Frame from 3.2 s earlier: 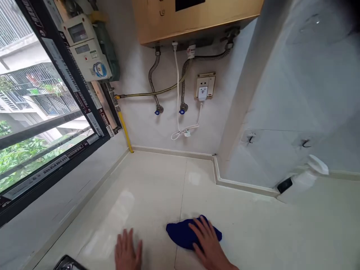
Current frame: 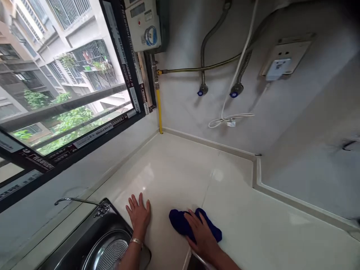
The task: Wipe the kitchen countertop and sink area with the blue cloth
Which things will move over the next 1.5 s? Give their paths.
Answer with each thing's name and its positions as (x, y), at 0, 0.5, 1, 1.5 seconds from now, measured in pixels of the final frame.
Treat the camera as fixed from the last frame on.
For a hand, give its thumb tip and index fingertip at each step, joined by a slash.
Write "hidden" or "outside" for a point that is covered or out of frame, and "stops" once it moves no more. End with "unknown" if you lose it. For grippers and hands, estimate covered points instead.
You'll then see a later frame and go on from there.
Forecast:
blue cloth: (194, 225) outside (176, 221) (247, 259)
right hand: (190, 234)/(183, 217) outside/(264, 265) (166, 234)/(167, 215) outside/(230, 252)

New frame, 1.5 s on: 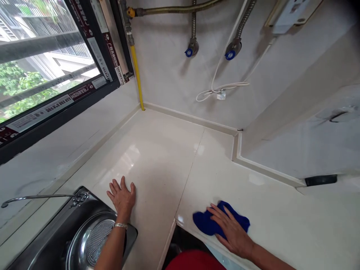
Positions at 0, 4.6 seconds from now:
blue cloth: (221, 221) (152, 166)
right hand: (217, 231)/(207, 218) (144, 176)/(143, 162)

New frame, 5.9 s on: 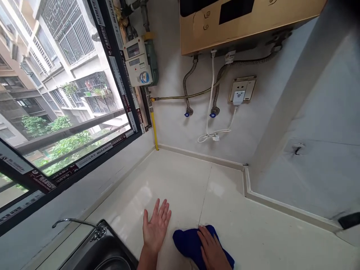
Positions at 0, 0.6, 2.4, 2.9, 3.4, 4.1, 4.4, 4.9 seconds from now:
blue cloth: (200, 247) (202, 250) (206, 249) (207, 251) (227, 236) (242, 231) (241, 231) (237, 230)
left hand: (148, 211)/(160, 201) (156, 212)/(171, 200) unknown

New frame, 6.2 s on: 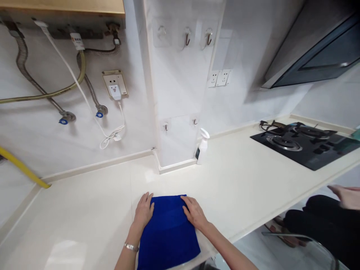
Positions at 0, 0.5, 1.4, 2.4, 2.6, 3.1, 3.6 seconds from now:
blue cloth: (168, 231) (167, 232) (167, 230) (181, 184) (183, 181) (190, 179) (185, 181)
left hand: (151, 204)/(152, 196) (149, 222)/(151, 215) (179, 224)/(177, 208) (192, 180)/(186, 171) (194, 177)/(188, 168) (201, 175)/(195, 166) (195, 177)/(192, 170)
right hand: (185, 207)/(180, 200) (185, 212)/(181, 212) (223, 221)/(221, 213) (225, 215)/(221, 211) stops

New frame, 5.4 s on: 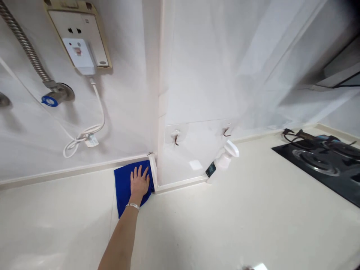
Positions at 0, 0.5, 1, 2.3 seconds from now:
blue cloth: (133, 186) (133, 191) (147, 250) outside
left hand: (148, 175)/(147, 168) (148, 182)/(147, 173) (167, 240)/(163, 220) outside

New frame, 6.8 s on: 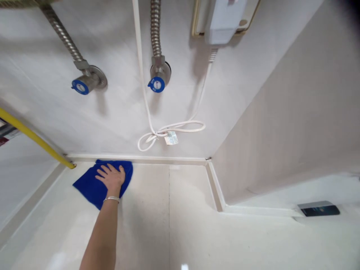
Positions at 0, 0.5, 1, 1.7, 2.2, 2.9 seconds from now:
blue cloth: (105, 181) (155, 203) outside outside (192, 255) (273, 251)
left hand: (119, 167)/(107, 165) (172, 199)/(166, 183) outside/(247, 265) outside (205, 258)/(197, 233) (300, 249)/(282, 222)

